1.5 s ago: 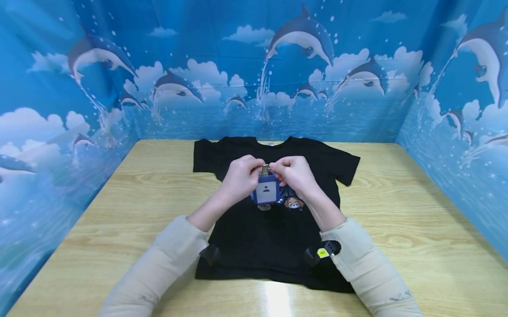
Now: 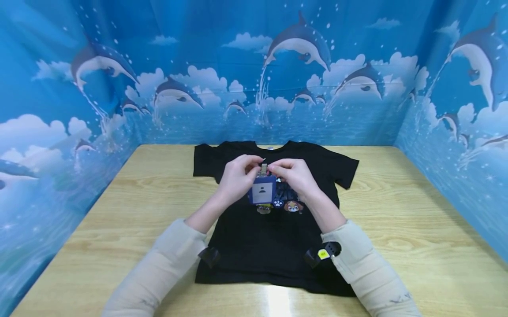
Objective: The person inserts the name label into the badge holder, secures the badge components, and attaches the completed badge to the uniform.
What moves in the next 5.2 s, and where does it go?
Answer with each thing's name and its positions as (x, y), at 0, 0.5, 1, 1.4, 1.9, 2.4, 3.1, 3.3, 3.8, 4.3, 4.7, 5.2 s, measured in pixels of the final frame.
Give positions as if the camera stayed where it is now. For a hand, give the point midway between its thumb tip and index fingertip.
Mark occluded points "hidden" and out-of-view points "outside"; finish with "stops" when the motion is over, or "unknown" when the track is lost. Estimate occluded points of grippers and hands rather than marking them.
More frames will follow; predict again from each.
blue ID badge holder with clip: (263, 190) (256, 191) (247, 198) (247, 194) (244, 193) stops
left hand: (261, 164) (254, 164) (245, 167) (247, 159) (243, 158) (236, 161) (234, 164) stops
right hand: (269, 167) (262, 168) (253, 171) (254, 165) (250, 163) (253, 161) (240, 169) (243, 170) (247, 168) stops

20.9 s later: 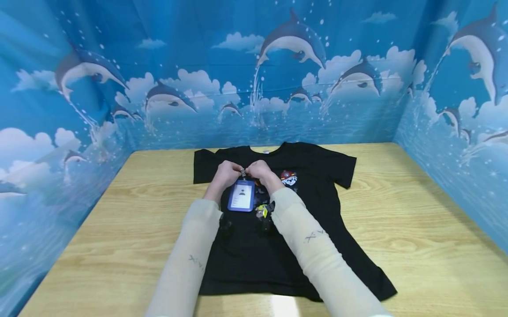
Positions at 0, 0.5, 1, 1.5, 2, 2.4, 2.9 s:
left hand: (241, 172) (241, 172) (240, 171) (236, 167) (228, 163) (222, 169) (228, 179)
right hand: (246, 171) (246, 171) (246, 171) (248, 168) (263, 158) (293, 167) (304, 175)

